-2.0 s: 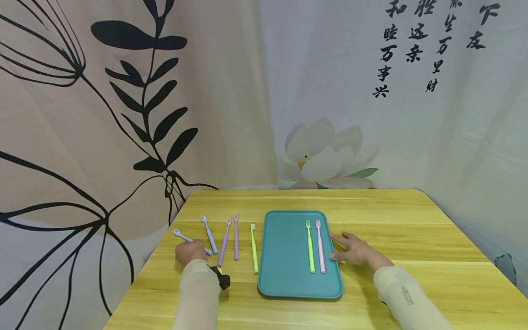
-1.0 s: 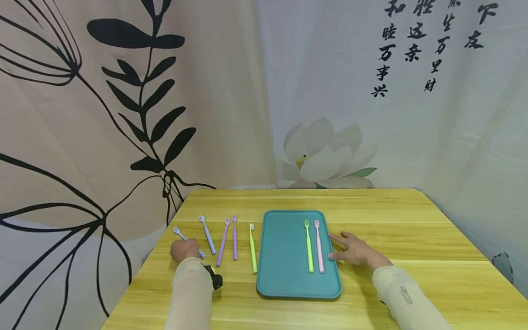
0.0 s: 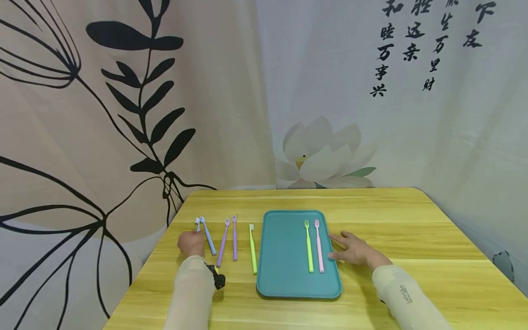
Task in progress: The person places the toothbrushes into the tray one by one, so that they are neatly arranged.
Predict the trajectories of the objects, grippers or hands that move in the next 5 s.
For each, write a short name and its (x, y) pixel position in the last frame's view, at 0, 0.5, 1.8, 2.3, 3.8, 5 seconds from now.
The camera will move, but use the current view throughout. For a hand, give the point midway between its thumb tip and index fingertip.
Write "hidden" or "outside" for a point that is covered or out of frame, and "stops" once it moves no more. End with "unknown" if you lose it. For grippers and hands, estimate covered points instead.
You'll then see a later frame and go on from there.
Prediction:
light blue toothbrush: (196, 236) (197, 232) (234, 212) (250, 212) (286, 232) (300, 244)
left hand: (193, 237) (193, 237) (232, 215) (247, 215) (282, 233) (296, 247)

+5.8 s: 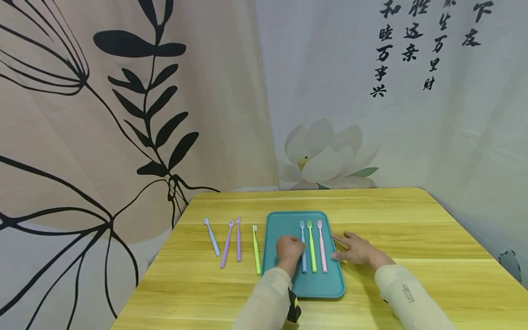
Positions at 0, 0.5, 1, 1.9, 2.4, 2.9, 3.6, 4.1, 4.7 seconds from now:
left hand: (297, 244) (292, 233) (279, 225) (246, 213) (226, 212) (206, 215) (199, 226) (203, 232) (206, 238)

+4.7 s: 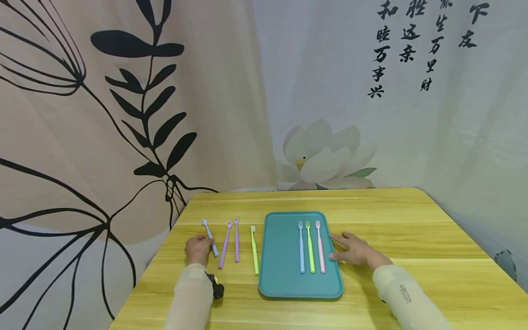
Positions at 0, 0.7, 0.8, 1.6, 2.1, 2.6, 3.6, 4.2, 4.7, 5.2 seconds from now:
light blue toothbrush: (210, 238) (211, 238) (211, 238) (211, 236) (209, 228) (210, 224) (228, 215) (245, 211) (258, 211) (267, 214)
left hand: (205, 238) (207, 240) (207, 240) (206, 243) (204, 236) (205, 231) (225, 220) (241, 217) (254, 218) (263, 220)

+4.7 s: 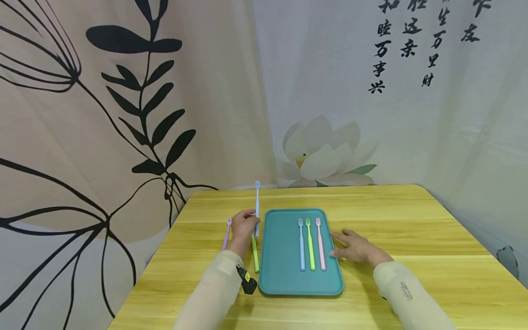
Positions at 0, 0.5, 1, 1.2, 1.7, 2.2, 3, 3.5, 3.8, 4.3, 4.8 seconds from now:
light blue toothbrush: (257, 209) (267, 212) (276, 217) (279, 220) (284, 227) (288, 234) (291, 240) stops
left hand: (254, 216) (263, 217) (272, 223) (274, 226) (280, 232) (284, 239) (288, 245) (288, 246) (289, 247) (288, 248) (286, 243)

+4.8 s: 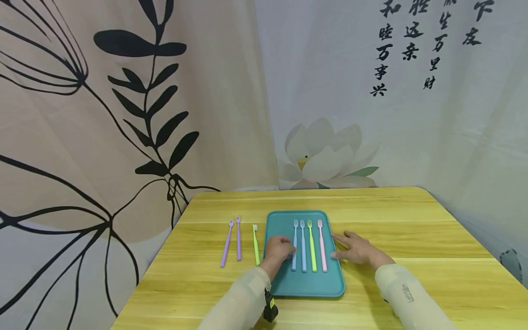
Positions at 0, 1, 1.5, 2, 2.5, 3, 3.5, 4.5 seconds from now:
left hand: (288, 245) (271, 226) (252, 217) (232, 216) (222, 220) (220, 226) (222, 233) (224, 241)

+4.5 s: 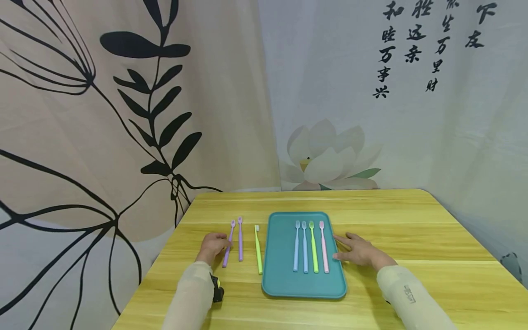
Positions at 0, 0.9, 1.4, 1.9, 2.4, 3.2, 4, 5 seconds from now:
purple toothbrush: (229, 244) (229, 243) (227, 240) (229, 235) (231, 231) (244, 226) (259, 223) (277, 228)
left hand: (226, 241) (225, 243) (223, 239) (224, 235) (228, 230) (241, 224) (256, 221) (274, 226)

